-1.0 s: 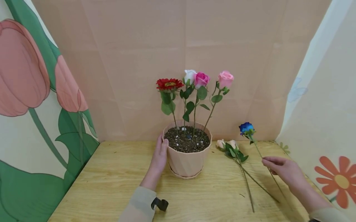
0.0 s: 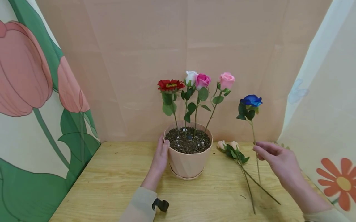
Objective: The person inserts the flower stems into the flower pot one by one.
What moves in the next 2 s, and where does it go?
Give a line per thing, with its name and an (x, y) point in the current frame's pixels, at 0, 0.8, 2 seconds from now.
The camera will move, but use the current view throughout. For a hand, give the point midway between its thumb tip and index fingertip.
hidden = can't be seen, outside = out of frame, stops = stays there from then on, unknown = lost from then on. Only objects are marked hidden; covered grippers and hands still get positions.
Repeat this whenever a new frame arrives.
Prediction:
blue rose: (253, 128) (245, 111) (195, 87)
right hand: (260, 145) (248, 131) (196, 105)

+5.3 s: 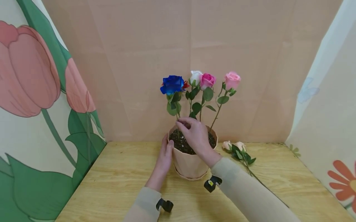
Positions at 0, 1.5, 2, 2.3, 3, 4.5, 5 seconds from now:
right hand: (183, 122) (203, 127) (227, 130) (241, 135) (256, 150) (256, 168) (255, 170)

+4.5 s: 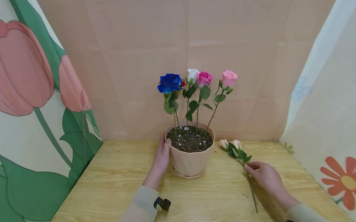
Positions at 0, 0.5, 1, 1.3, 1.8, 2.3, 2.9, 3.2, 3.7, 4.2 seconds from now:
peach rose: (244, 165) (244, 165) (244, 166) (243, 165) (245, 164) (247, 157) (248, 150) (248, 146) (248, 139) (252, 126)
right hand: (252, 166) (251, 167) (250, 168) (250, 168) (252, 167) (254, 160) (254, 152) (253, 148) (254, 141) (257, 132)

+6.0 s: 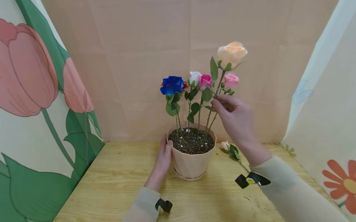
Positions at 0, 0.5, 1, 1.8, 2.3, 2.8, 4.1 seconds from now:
peach rose: (217, 92) (201, 98) (194, 104) (191, 109) (190, 110) stops
right hand: (219, 100) (203, 105) (199, 109) (196, 114) (195, 116) (194, 117) (193, 120)

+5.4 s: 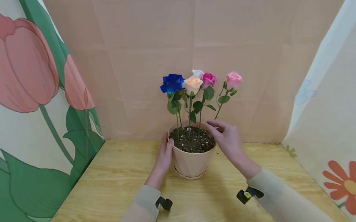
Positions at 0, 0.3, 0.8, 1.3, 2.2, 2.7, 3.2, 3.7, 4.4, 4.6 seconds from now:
right hand: (213, 124) (221, 127) (235, 132) (245, 141) (255, 157) (258, 163) (259, 168) (258, 169) stops

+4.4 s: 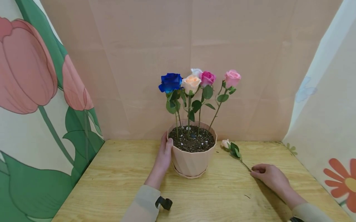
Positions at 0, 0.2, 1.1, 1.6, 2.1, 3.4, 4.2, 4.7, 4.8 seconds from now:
peach rose: (244, 163) (244, 163) (245, 164) (248, 164) (255, 152) (263, 116) (239, 98) (217, 100) (215, 100)
right hand: (258, 170) (258, 170) (259, 171) (262, 172) (264, 160) (265, 132) (237, 115) (218, 114) (215, 114)

